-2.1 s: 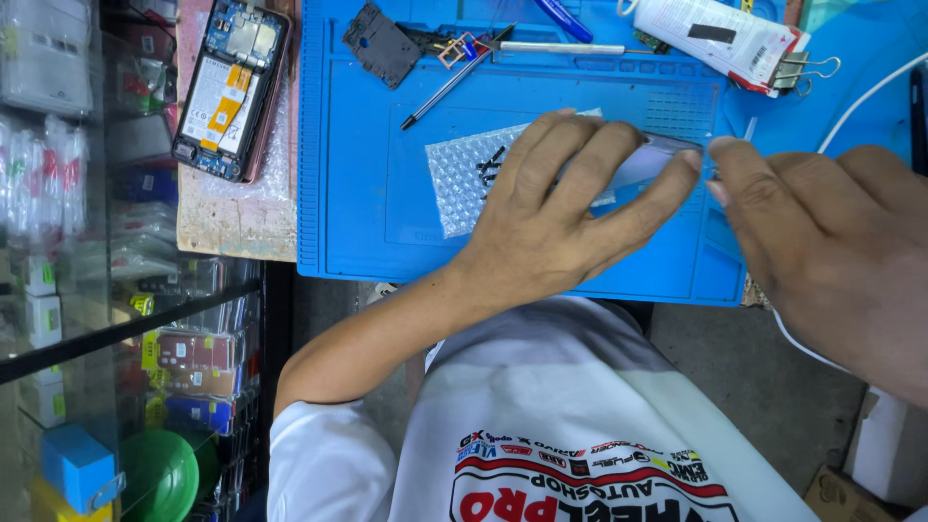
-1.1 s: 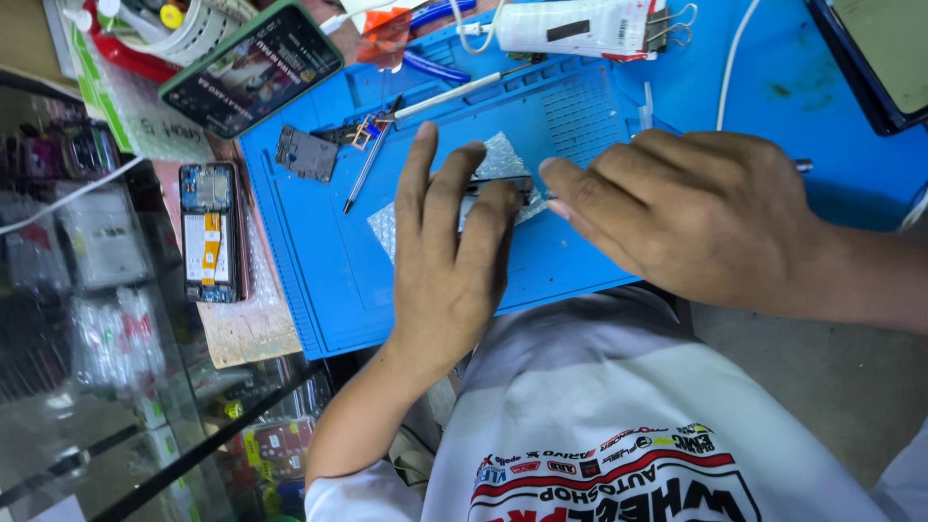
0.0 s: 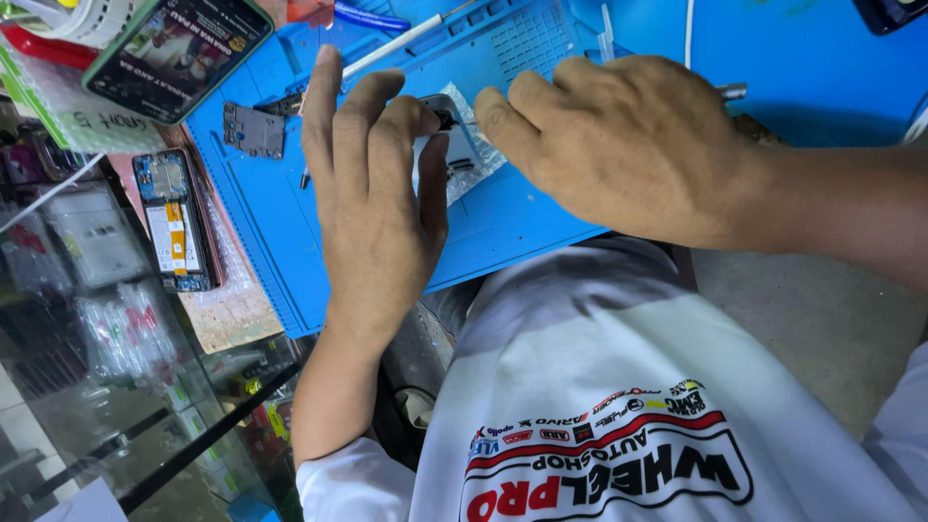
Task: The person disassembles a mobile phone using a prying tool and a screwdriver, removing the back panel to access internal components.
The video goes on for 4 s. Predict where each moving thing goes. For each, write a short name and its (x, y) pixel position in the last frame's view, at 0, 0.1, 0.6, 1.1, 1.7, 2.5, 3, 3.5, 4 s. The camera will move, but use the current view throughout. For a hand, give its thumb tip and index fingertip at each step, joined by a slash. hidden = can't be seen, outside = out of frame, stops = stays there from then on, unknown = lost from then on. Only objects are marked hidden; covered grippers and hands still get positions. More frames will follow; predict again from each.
lavender smartphone body: (442, 138) (441, 137) (431, 138) (542, 48) (406, 144) (411, 143) (417, 152) (387, 135) (337, 153)
lavender phone back cover with black inside: (452, 145) (450, 144) (440, 146) (542, 48) (406, 144) (411, 143) (417, 152) (389, 130) (337, 153)
silver craft knife prying tool: (609, 107) (604, 104) (594, 97) (560, 68) (524, 38) (526, 56) (491, 49) (483, 59) (478, 80)
left hand: (431, 141)/(413, 115) (428, 144)/(415, 115) (420, 150)/(406, 122) (522, 90)/(502, 40) (402, 109)/(389, 80) (409, 116)/(397, 88) (391, 118)/(379, 92) (442, 148)/(302, 86) (409, 135)/(329, 113)
right hand: (541, 152)/(510, 104) (542, 150)/(519, 112) (538, 144)/(531, 119) (622, 29)/(611, 23) (469, 99)/(469, 87) (470, 111)/(472, 100) (434, 133)/(442, 84) (433, 111)/(427, 95) (407, 129)/(369, 112)

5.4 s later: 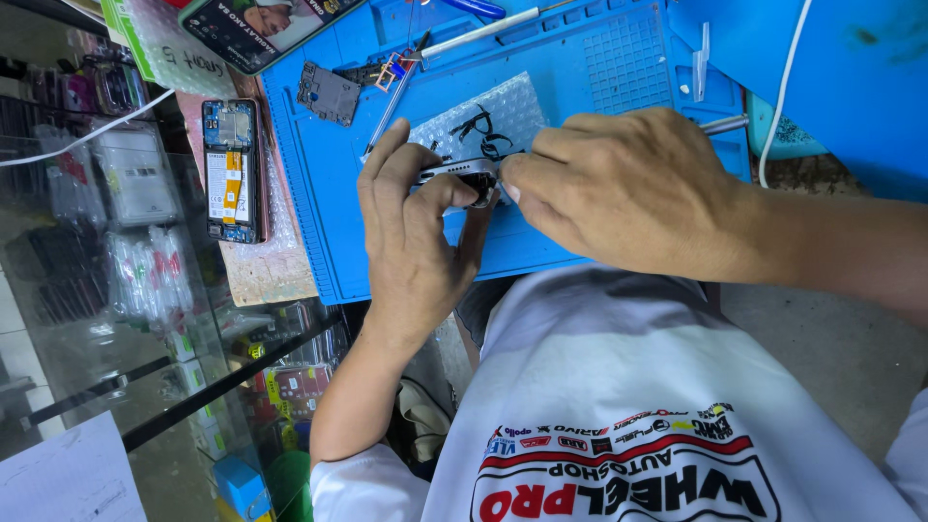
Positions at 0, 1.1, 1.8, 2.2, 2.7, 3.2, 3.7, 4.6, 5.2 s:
lavender smartphone body: (461, 181) (454, 181) (455, 186) (453, 187) (449, 184) (442, 199) (442, 206) (442, 217) (444, 206)
silver craft knife prying tool: (626, 149) (620, 160) (620, 151) (619, 152) (602, 140) (606, 172) (606, 182) (602, 197) (600, 183)
left hand: (483, 199)/(457, 183) (477, 200)/(461, 187) (453, 217)/(466, 192) (458, 227)/(474, 193) (460, 225)/(473, 200) (460, 234)/(462, 207) (460, 235)/(462, 214) (459, 241)/(455, 231) (451, 239)/(462, 209)
right hand: (525, 193)/(533, 183) (518, 198)/(512, 162) (525, 198)/(523, 173) (524, 198)/(532, 175) (511, 193)/(519, 175) (516, 199)/(502, 171) (522, 207)/(509, 178) (519, 224)/(511, 199) (514, 212)/(509, 187)

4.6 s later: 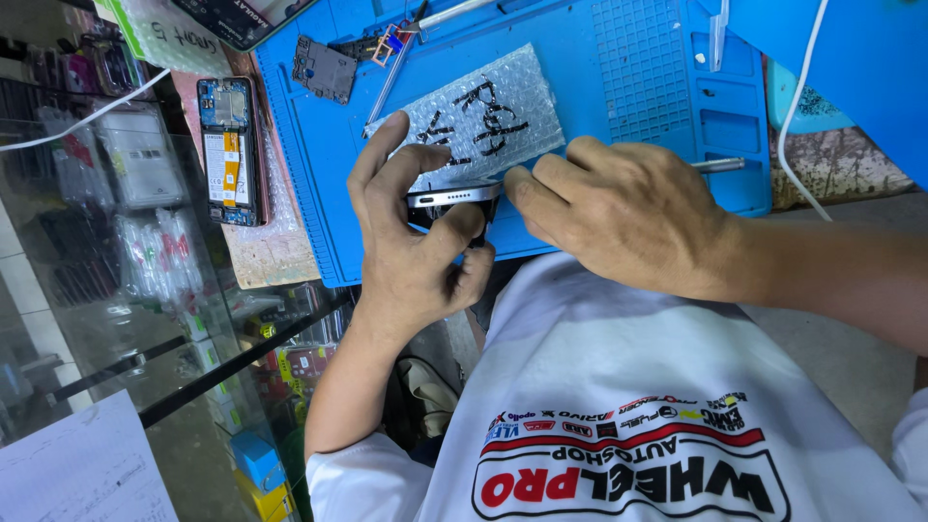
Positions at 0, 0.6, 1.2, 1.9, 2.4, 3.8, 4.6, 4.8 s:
lavender smartphone body: (454, 206) (455, 194) (443, 166) (434, 178) (447, 183) (456, 208) (447, 211) (428, 196)
silver craft knife prying tool: (626, 177) (621, 162) (611, 127) (605, 143) (610, 157) (610, 177) (610, 162) (654, 135)
left hand: (473, 230)/(468, 220) (464, 229)/(474, 197) (446, 206)/(451, 182) (450, 213)/(449, 191) (451, 225)/(448, 200) (473, 235)/(476, 194) (463, 244)/(472, 192) (471, 243)/(443, 184)
right hand: (536, 210)/(527, 184) (530, 197)/(525, 170) (521, 180)/(539, 166) (521, 184)/(530, 171) (543, 189)/(541, 175) (536, 202)/(536, 183) (544, 189)/(538, 169) (545, 149)/(532, 117)

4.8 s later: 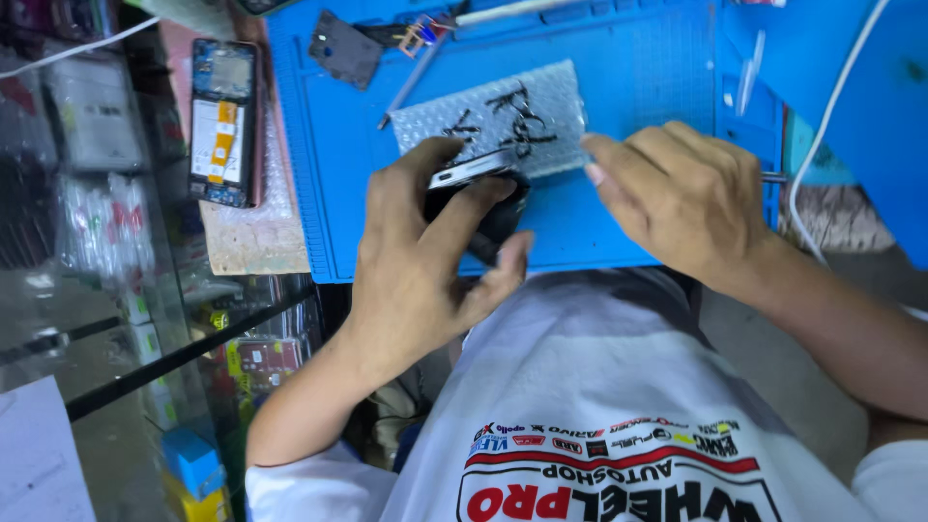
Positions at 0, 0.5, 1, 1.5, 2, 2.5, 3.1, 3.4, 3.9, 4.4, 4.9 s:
lavender smartphone body: (478, 196) (413, 200) (448, 225) (453, 211) (502, 235) (522, 228) (438, 226) (431, 301) (455, 288) (488, 293) (498, 286)
lavender phone back cover with black inside: hidden hidden (493, 244) (494, 248) (527, 276) (526, 269) (417, 221) (472, 264) (553, 199) (561, 241) (567, 237)
silver craft knife prying tool: (682, 171) (580, 100) stops
left hand: (513, 248)/(498, 186) (418, 250)/(458, 204) (439, 295)/(460, 211) (449, 221)/(455, 179) (467, 201)/(474, 154) (470, 202)/(484, 162) (478, 235)/(495, 215) (499, 275)/(447, 227) (513, 270)/(462, 214) (522, 258)/(453, 235) (528, 254)/(463, 226)
right hand: (583, 168)/(577, 136) (482, 236)/(483, 163) (532, 214)/(525, 213) (495, 229)/(501, 197) (505, 236)/(516, 223) (524, 209)/(532, 202) (449, 284)/(445, 191) (514, 268)/(521, 241) (552, 231)/(568, 220) (521, 234)/(488, 171) (530, 230)/(492, 189)

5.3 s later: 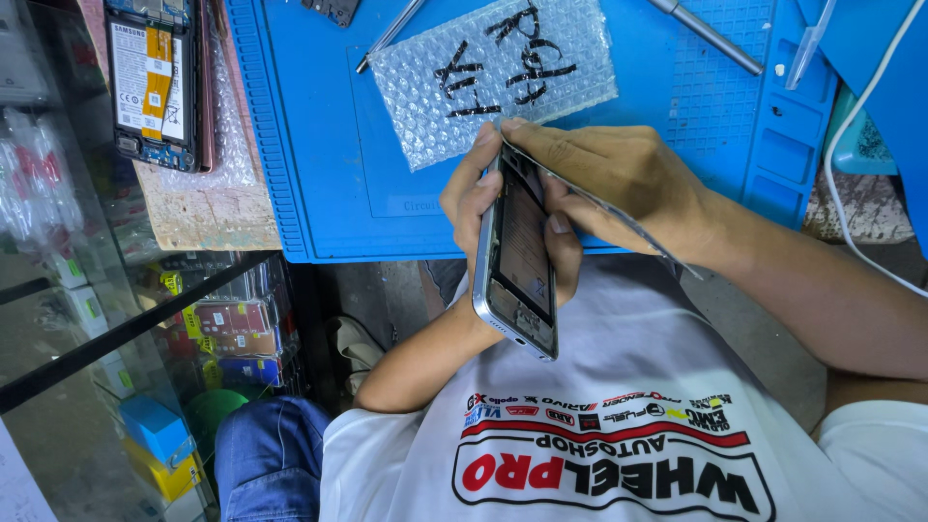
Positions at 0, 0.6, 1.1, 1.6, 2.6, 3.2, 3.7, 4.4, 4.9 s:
lavender smartphone body: (516, 249) (512, 245) (519, 245) (516, 243) (483, 229) (509, 259) (306, 253) (231, 359) (331, 245)
lavender phone back cover with black inside: (597, 200) (621, 186) (598, 200) (607, 201) (606, 169) (745, 105) (919, 25) (244, 75) (281, 41)
left hand: (546, 207)/(483, 175) (544, 212)/(490, 167) (551, 206)/(492, 163) (548, 211)/(507, 153) (530, 214)/(492, 136) (561, 225)/(503, 166) (354, 273)/(300, 178) (232, 386)/(235, 291) (356, 260)/(340, 176)
right hand: (552, 184)/(516, 124) (561, 171)/(522, 124) (559, 185)/(529, 112) (568, 180)/(537, 113) (556, 170)/(537, 121) (599, 154)/(598, 143) (783, 74)/(753, 62) (242, 134)/(259, 64) (624, 140)/(626, 110)

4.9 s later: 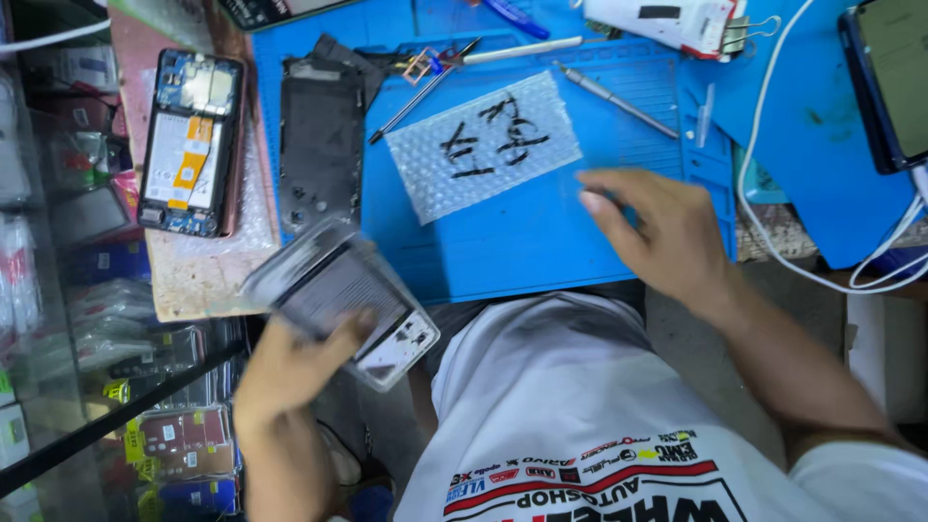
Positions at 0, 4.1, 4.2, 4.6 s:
lavender smartphone body: (345, 304) (519, 171) stops
ballpoint pen with black tip: (418, 96) (550, 196) (543, 195) (592, 19)
white paper pad: hidden (346, 137) (344, 148) (414, 106)
red translucent film: hidden (380, 174) (380, 183) (514, 106)
left hand: (368, 317)/(355, 246) (348, 171)/(323, 107) (346, 185)/(322, 122) (405, 153)/(376, 106)
right hand: (582, 210)/(580, 189) (559, 226)/(559, 141) (557, 230)/(553, 144) (532, 108)/(580, 77)

